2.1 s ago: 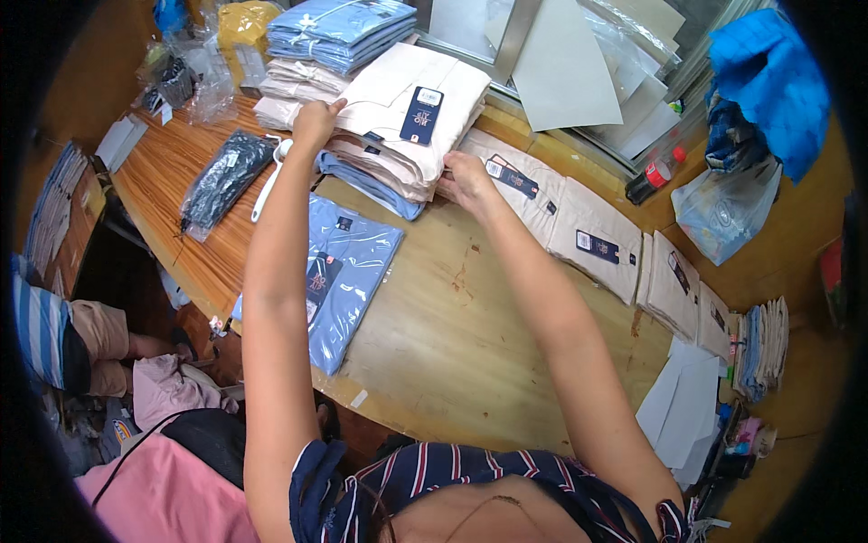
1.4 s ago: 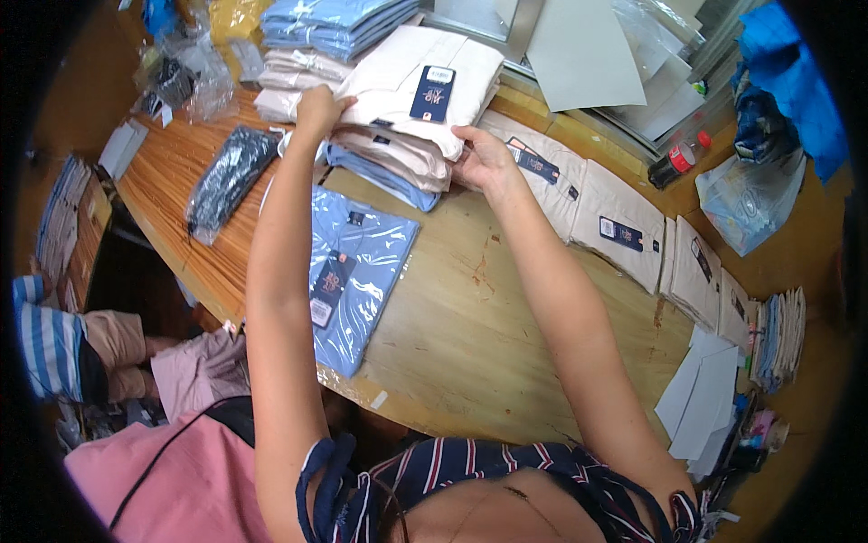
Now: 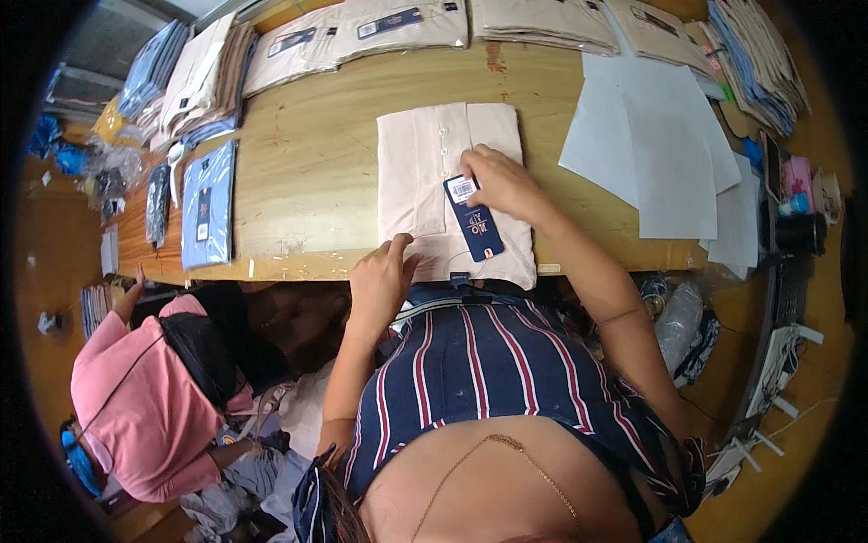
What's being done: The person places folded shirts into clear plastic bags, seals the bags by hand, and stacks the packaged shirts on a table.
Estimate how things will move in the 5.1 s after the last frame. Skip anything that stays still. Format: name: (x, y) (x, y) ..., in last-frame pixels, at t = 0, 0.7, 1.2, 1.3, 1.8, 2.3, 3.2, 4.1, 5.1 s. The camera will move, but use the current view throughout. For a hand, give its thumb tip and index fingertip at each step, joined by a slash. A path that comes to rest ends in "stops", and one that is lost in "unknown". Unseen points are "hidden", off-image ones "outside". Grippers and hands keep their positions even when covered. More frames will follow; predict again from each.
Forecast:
clear plastic bag: hidden hidden hidden hidden hidden (726, 202) (742, 215) (584, 147) (587, 151)
bunch of white paper sheets: (651, 143) (651, 143) (651, 143) (651, 143) (657, 132) (610, 115) (692, 105) stops
white paper insert sheet: (734, 224) (734, 224) (734, 224) (734, 224) (734, 224) (734, 224) (751, 212) (588, 123) (583, 124)
left hand: (418, 257)/(407, 242) (447, 225)/(443, 186) (470, 233)/(475, 195) (479, 223)/(483, 191) (609, 173)/(607, 189) (594, 142)/(590, 134) (703, 203)/(683, 198) (605, 219)/(620, 191) (629, 207)/(644, 194)
right hand: (473, 210)/(467, 174) (465, 126)/(467, 101) (725, 233)/(743, 224) (700, 231)/(720, 215) (699, 157)/(720, 143) (651, 154)/(670, 138) (736, 266)/(736, 267) (641, 219)/(645, 194) (651, 255)/(662, 240)

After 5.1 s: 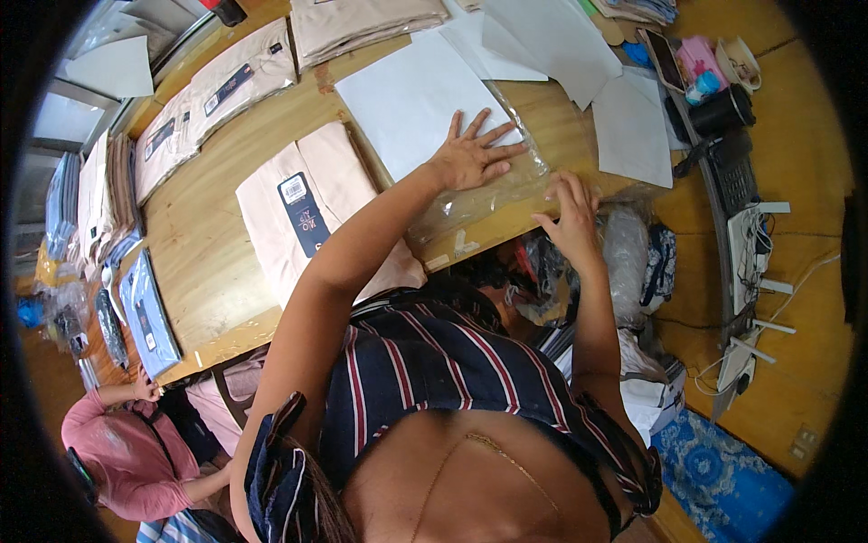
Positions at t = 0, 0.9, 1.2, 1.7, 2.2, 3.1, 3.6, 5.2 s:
clear plastic bag: (445, 129) (423, 130) (428, 131) (441, 131) (452, 139) (502, 198) (536, 202) (233, 266)
white paper insert sheet: (427, 106) hidden hidden (420, 101) (450, 133) (500, 192) (537, 193) (478, 108)
right hand: (546, 206)/(551, 187) (499, 199)/(495, 163) (500, 199)/(497, 191) (509, 208)/(505, 206) (500, 226)/(496, 226) (561, 262)/(561, 247) (603, 243)/(614, 221) (342, 265)/(326, 241)

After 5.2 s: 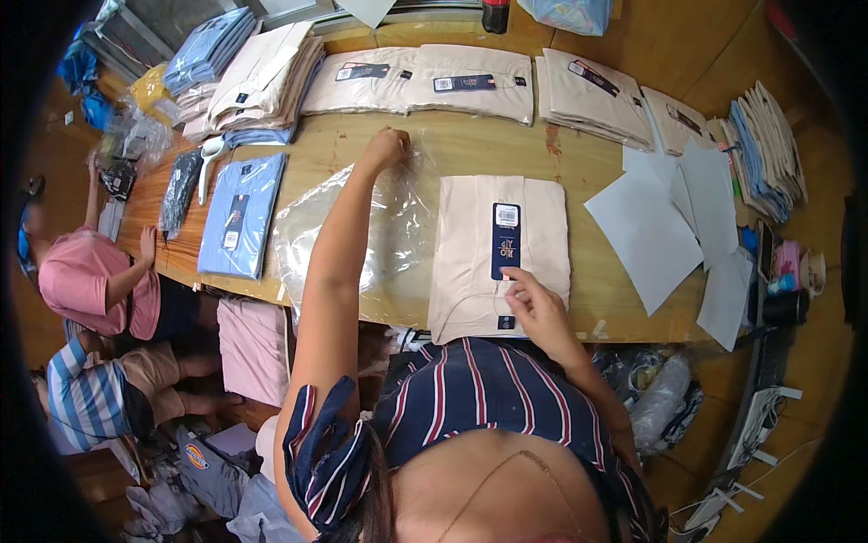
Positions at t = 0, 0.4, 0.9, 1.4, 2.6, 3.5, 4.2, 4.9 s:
folded cream shirt with navy tag: (502, 255) (502, 255) (502, 255) (502, 255) (502, 255) (400, 257) (444, 203) (471, 210)
clear plastic bag: (359, 231) (398, 144) (442, 91) (491, 95) (496, 186) (419, 253) (439, 195) (471, 226)
left hand: (403, 156)/(403, 144) (383, 103)/(415, 91) (352, 23)/(364, 5) (434, 143)/(434, 138) (439, 238)/(441, 245) (495, 300)/(503, 281) (390, 115)/(387, 113) (424, 311)/(431, 298)
right hand: (516, 300)/(515, 274) (446, 284)/(425, 228) (526, 100)/(517, 81) (564, 160)/(550, 146) (569, 251)/(573, 246) (561, 248)/(560, 232) (546, 141)/(539, 131) (547, 303)/(541, 295)

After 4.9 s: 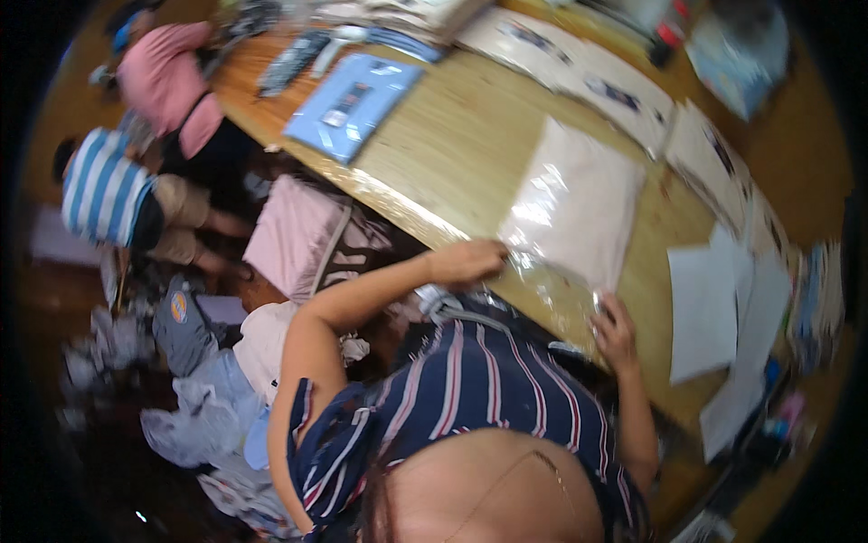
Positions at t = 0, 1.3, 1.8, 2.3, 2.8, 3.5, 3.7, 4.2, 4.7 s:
folded cream shirt with navy tag: (576, 204) (577, 214) (597, 220) (575, 271) (577, 265) (575, 267) (575, 275) (621, 132) (627, 96)
clear plastic bag: (570, 217) (578, 217) (600, 220) (578, 271) (581, 262) (577, 266) (577, 274) (622, 131) (626, 95)
left hand: (490, 272)/(503, 263) (500, 227)/(499, 193) (524, 204)/(530, 193) (574, 213)/(568, 186) unknown
right hand: (597, 322)/(597, 313) (616, 290)/(636, 268) (656, 283)/(676, 264) (640, 234)/(663, 224) (598, 241)/(614, 223) (598, 240)/(614, 223) (622, 257)/(645, 245) (680, 164)/(693, 164) (648, 132)/(662, 148)

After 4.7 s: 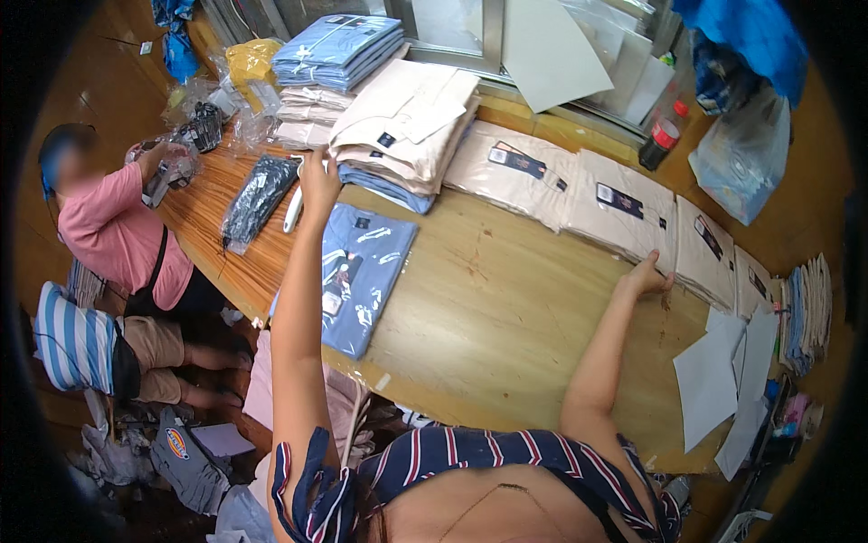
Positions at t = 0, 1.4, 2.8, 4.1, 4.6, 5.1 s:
folded cream shirt with navy tag: (407, 109) (411, 114) (588, 379) (611, 387) (609, 375) (609, 375)
clear plastic bag: (739, 441) (739, 441) (739, 441) (740, 429) (686, 391) (680, 387)
white paper insert sheet: (705, 383) (705, 383) (701, 387) (777, 420) stops
white paper insert sheet: (739, 441) (739, 441) (739, 441) (742, 428) (691, 384) (690, 375)
left hand: (334, 156)/(326, 145) (353, 123)/(340, 106) (604, 412)/(603, 383) (649, 388)/(663, 372) (652, 379)/(668, 364) (670, 436)/(684, 426)
right hand: (644, 244)/(657, 256) (429, 148)/(427, 156) (704, 406)/(723, 409) (712, 467)/(709, 468) (677, 451)/(684, 438) (672, 444)/(677, 441)

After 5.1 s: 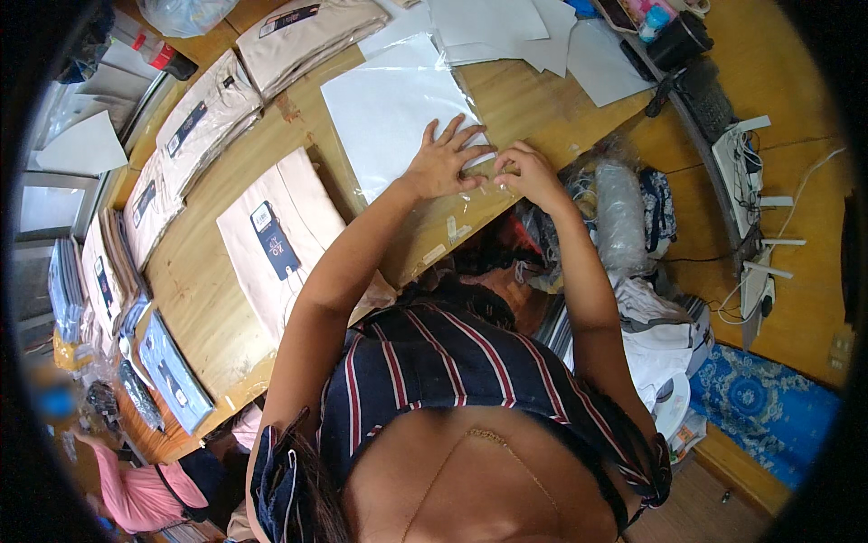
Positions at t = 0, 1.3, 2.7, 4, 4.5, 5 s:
clear plastic bag: (407, 136) (392, 153) (488, 204) (306, 301) (227, 219) hidden
white paper insert sheet: (400, 115) hidden (484, 203) (369, 50) stops
right hand: (501, 177)/(504, 167) (463, 218)/(466, 191) (577, 227)/(566, 219) (392, 230)/(389, 195) (286, 77)/(249, 114) outside

